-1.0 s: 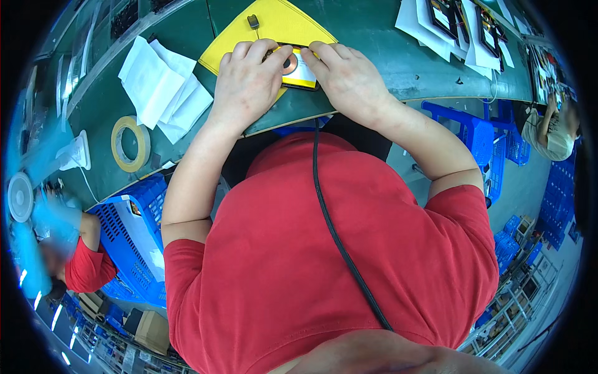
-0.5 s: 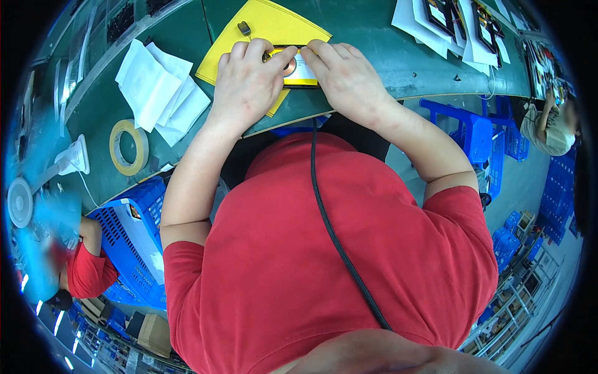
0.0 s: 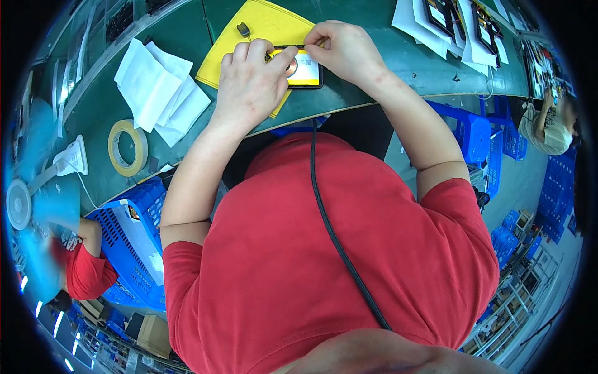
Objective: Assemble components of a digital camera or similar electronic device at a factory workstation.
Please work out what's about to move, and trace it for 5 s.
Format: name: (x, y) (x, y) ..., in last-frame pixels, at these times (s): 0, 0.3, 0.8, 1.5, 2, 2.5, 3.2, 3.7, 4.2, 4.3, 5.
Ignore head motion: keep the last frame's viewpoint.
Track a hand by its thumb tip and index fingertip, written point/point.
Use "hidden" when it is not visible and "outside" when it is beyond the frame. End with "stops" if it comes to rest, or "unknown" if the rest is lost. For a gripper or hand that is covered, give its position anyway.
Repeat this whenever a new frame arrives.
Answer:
open phone-like device with copper coil and yellow battery: (290, 67) (289, 68) (288, 67) (278, 68) (276, 71) stops
left hand: (279, 69)/(292, 50) (286, 70)/(292, 52) (278, 67)/(283, 52) (257, 47)/(253, 41) (256, 48)/(254, 46) (260, 52)/(252, 47) (259, 50)/(254, 47) (262, 50)/(257, 47) (263, 50)/(260, 46) (263, 49)/(260, 45) (262, 46)/(256, 41)
right hand: (312, 47)/(311, 43) (308, 44)/(310, 41) (309, 45)/(308, 41) (308, 54)/(307, 49) (307, 56)/(307, 52) (305, 56)/(298, 48) (301, 66)/(282, 54) (284, 73)/(276, 57) (281, 46)/(282, 43) (275, 49)/(279, 42) (274, 58)/(273, 46)

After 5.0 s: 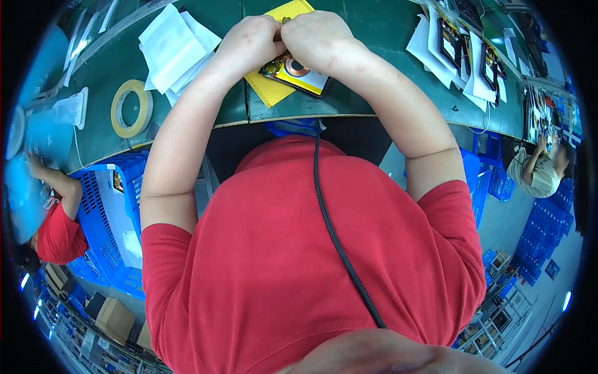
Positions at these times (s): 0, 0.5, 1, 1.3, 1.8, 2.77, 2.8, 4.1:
right hand: (295, 55)/(297, 45) (303, 46)/(306, 44) (319, 52)/(319, 51) (329, 57)/(325, 52) (329, 55)/(327, 54) (328, 58)/(328, 57) stops

